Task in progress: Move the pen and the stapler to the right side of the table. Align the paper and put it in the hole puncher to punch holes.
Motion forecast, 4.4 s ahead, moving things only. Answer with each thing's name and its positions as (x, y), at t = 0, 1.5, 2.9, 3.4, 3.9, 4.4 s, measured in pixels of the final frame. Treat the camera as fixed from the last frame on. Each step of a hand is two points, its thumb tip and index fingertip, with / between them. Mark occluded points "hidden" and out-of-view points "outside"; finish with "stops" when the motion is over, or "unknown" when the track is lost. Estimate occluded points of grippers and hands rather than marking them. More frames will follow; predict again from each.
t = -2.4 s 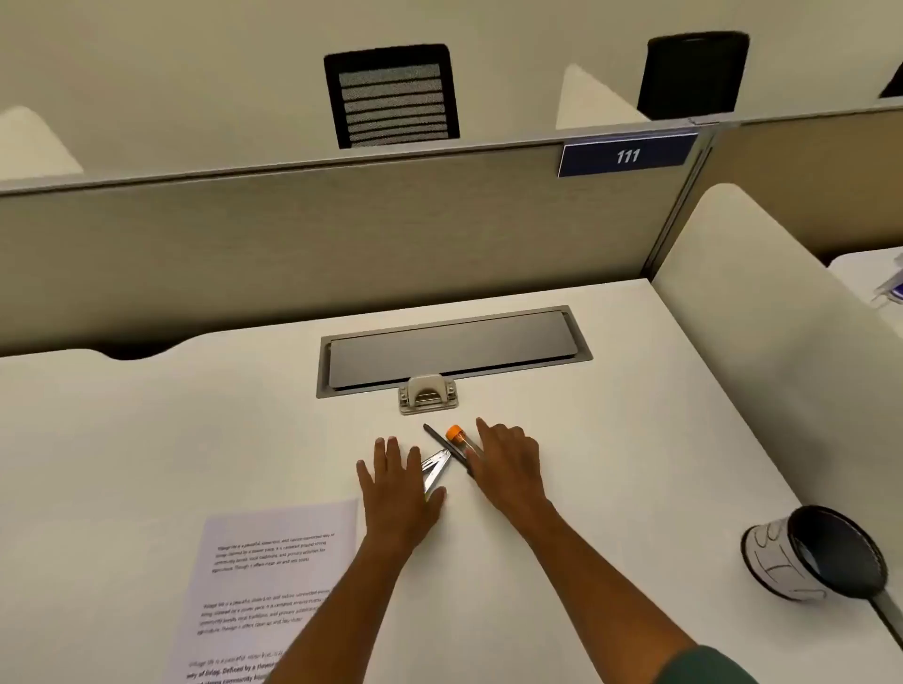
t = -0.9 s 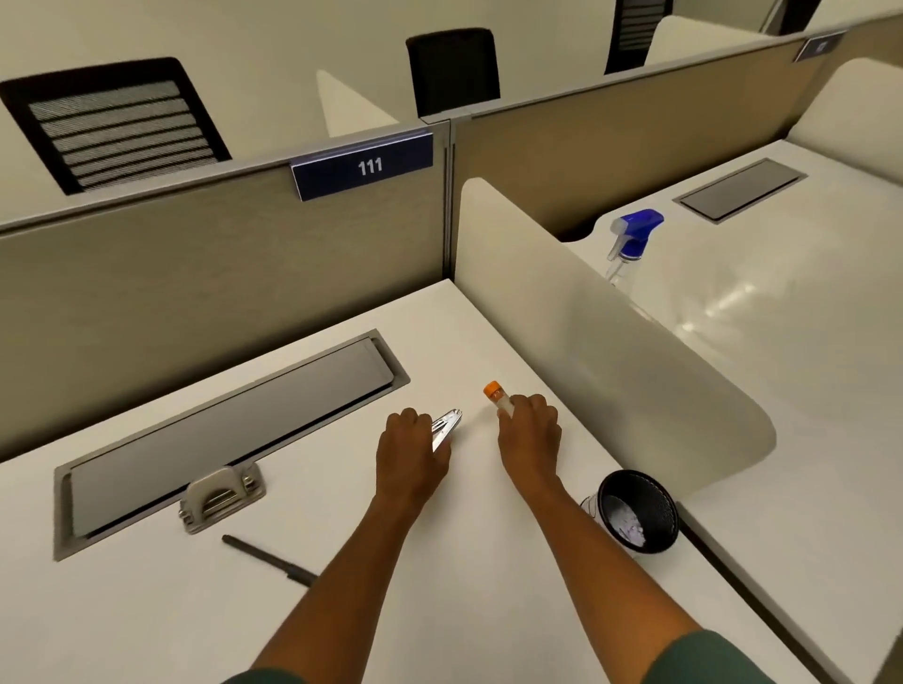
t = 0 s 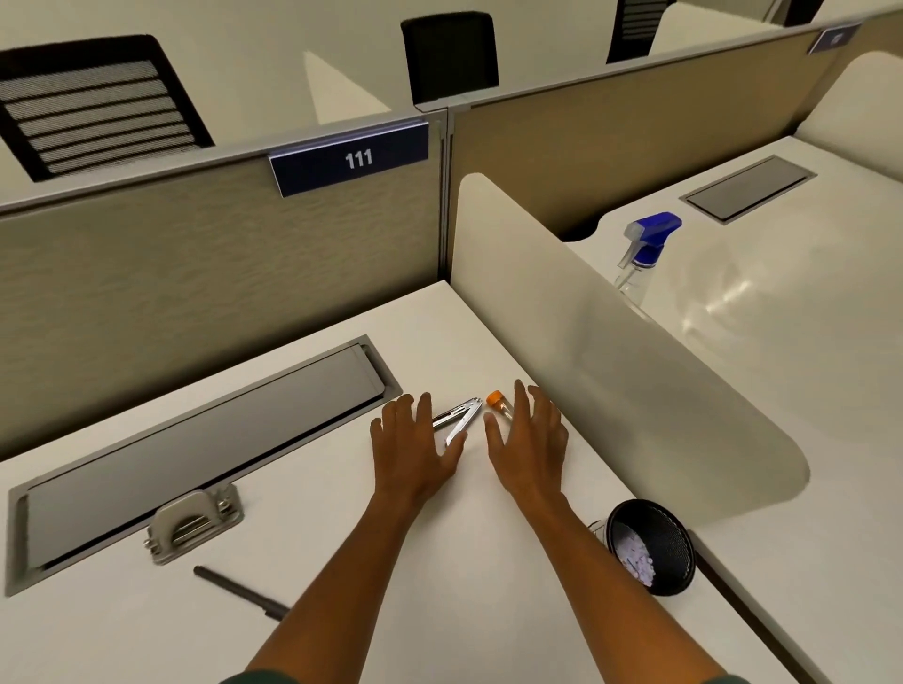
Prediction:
black pen: (247, 595) (245, 575) (500, 456) (513, 490) stops
left hand: (460, 431)/(426, 396) (170, 661)/(107, 613) (383, 506)/(340, 444) (353, 539)/(295, 461) outside/(74, 626) outside
right hand: (493, 414)/(521, 384) (275, 593)/(265, 591) (518, 471)/(515, 464) (437, 482)/(473, 429) (285, 584)/(335, 481) outside

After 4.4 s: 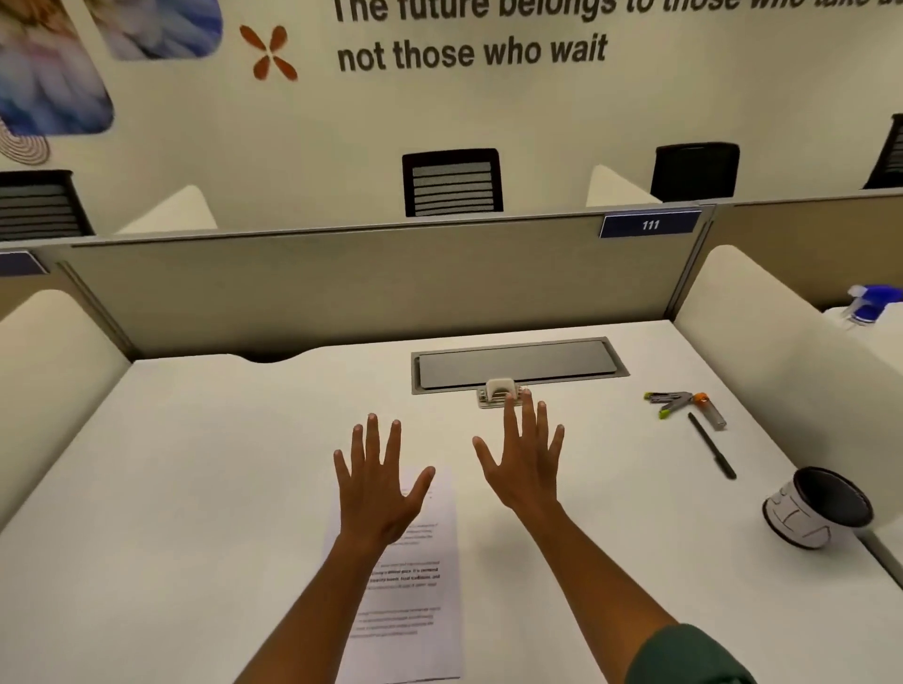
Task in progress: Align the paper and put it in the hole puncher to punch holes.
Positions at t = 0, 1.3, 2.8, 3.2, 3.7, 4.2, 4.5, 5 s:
printed paper sheets: (401, 578) (371, 573) (376, 569) (390, 560) (394, 522) (423, 511) (437, 526) (468, 529)
left hand: (428, 467)/(393, 422) (346, 578)/(322, 538) (330, 552)/(323, 539) (310, 542)/(313, 542) (285, 522)/(320, 539) (377, 572)/(382, 559) (382, 585)/(391, 566) (395, 564)/(402, 548)
right hand: (478, 439)/(512, 398) (424, 548)/(467, 528) (432, 544)/(443, 536) (438, 552)/(444, 547) (444, 530)/(453, 525) (458, 536)/(469, 534) (468, 558)/(481, 553) (548, 576)/(593, 562)

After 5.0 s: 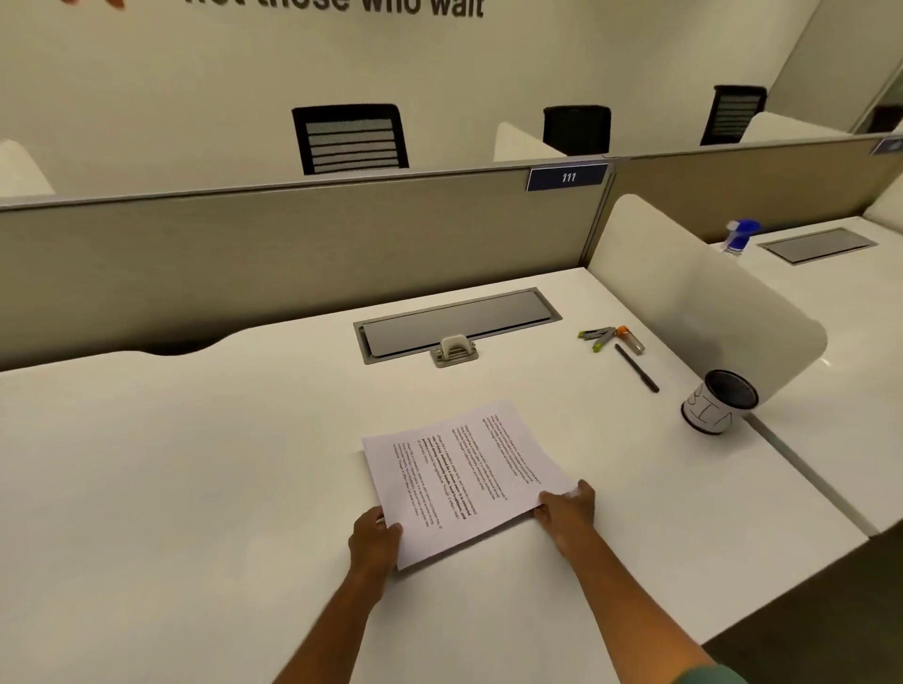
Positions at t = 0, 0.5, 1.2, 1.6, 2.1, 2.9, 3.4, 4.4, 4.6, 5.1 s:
printed paper sheets: (463, 477) (500, 430) (506, 418) (505, 417) (502, 415) (498, 415) (493, 407) (490, 400) (488, 397) (484, 396)
left hand: (394, 528)/(396, 512) (441, 472)/(428, 456) (489, 477)/(461, 460) (478, 476)/(457, 462) (468, 477)/(455, 460) (442, 440)/(446, 449) (427, 431)/(414, 423) (418, 414)/(424, 419) (416, 412)/(422, 419) (414, 408)/(419, 417)
right hand: (537, 501)/(569, 481) (574, 446)/(580, 419) (572, 451)/(575, 421) (572, 452)/(577, 424) (571, 451)/(573, 418) (566, 414)/(574, 409) (567, 390)/(566, 389) (558, 387)/(559, 391) (556, 384)/(556, 389) (551, 381)/(551, 385)

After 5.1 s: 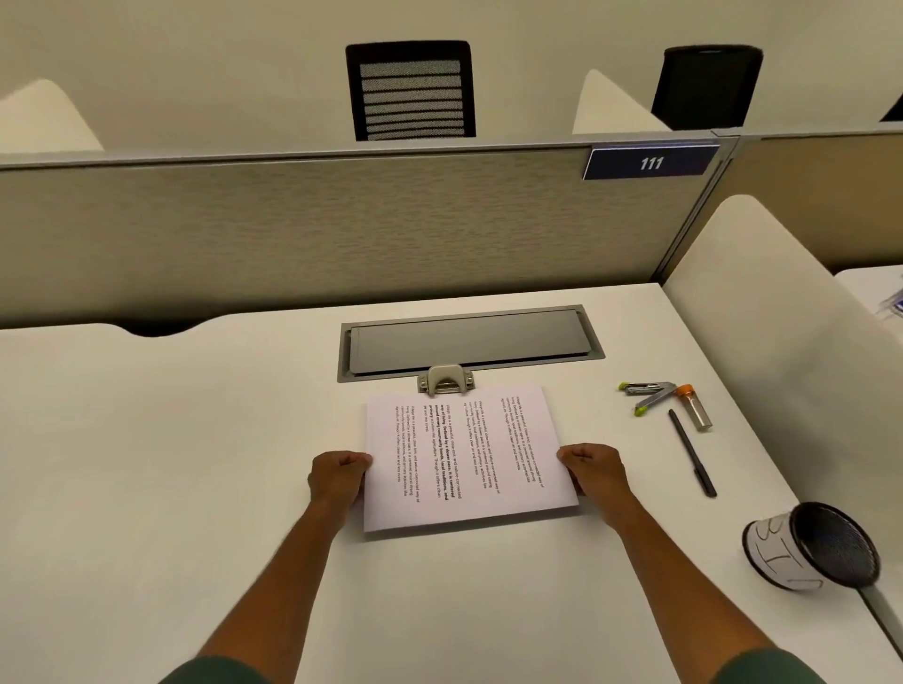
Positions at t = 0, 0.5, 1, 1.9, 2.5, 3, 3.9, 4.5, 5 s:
left hand: (369, 458)/(370, 472) (364, 448)/(365, 460) (362, 446)/(364, 458) (360, 452)/(355, 436) (363, 449)/(356, 434) (354, 429)/(343, 425) (444, 353)/(417, 326) (470, 324)/(440, 307) (475, 333)/(445, 314)
right hand: (558, 452)/(557, 456) (552, 447)/(551, 452) (550, 442)/(548, 447) (551, 444)/(549, 436) (551, 441)/(550, 435) (549, 443)/(559, 434) (420, 492)/(445, 447) stops

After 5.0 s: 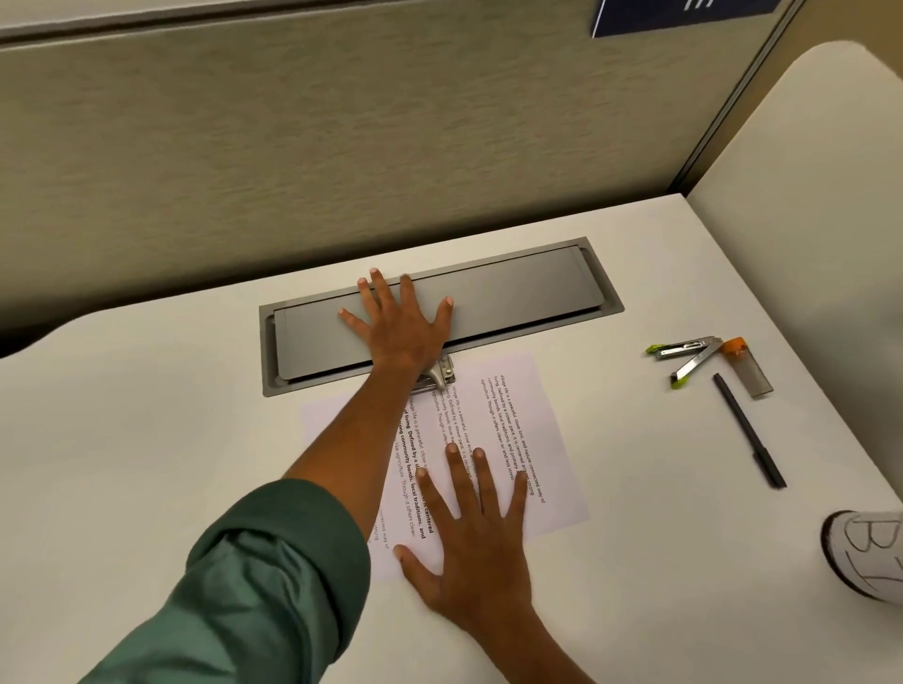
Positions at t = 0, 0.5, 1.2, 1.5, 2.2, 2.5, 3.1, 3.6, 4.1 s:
left hand: (447, 301)/(403, 275) (449, 303)/(400, 271) (445, 300)/(398, 267) (444, 294)/(401, 264) (371, 379)/(339, 349) (397, 421)/(366, 393) (408, 402)/(381, 395) stops
right hand: (397, 543)/(427, 467) (396, 543)/(426, 466) (396, 545)/(427, 467) (396, 545)/(425, 468) (397, 551)/(427, 473) (412, 534)/(448, 461) (444, 395)/(464, 356) (437, 387)/(457, 346) (440, 386)/(460, 350)

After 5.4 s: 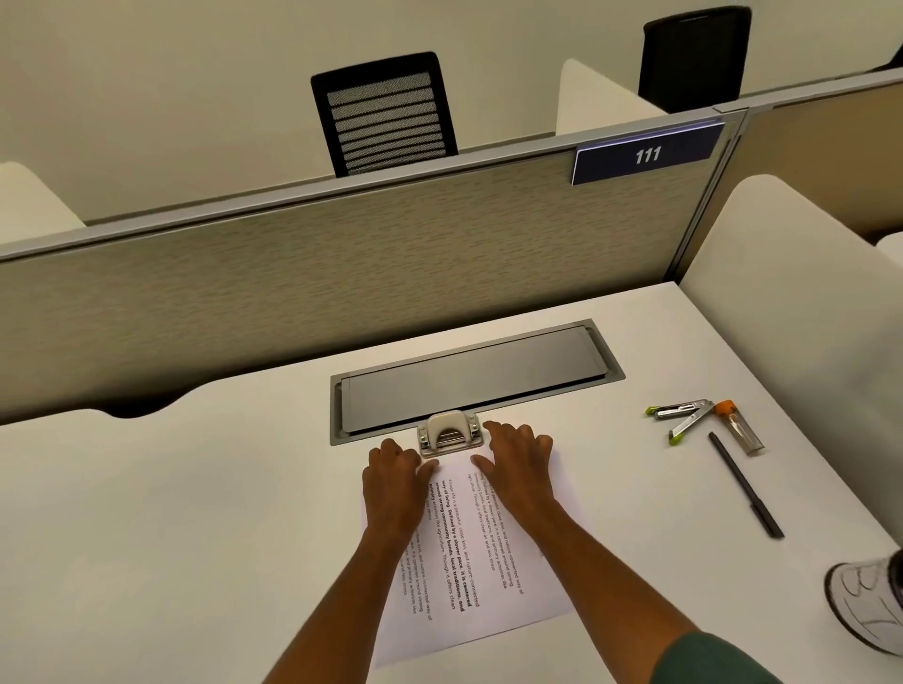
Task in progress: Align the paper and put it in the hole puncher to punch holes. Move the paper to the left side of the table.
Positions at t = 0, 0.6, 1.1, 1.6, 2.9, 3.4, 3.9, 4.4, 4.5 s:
printed paper sheets: (471, 547) (464, 614) (454, 676) outside (383, 651) (368, 676) outside outside outside
left hand: (436, 458)/(420, 461) (447, 560)/(414, 520) (433, 621)/(392, 598) (410, 675)/(371, 660) outside outside outside outside outside
right hand: (472, 452)/(487, 425) (492, 523)/(488, 482) (485, 580)/(469, 532) (535, 671)/(551, 615) outside outside outside outside outside

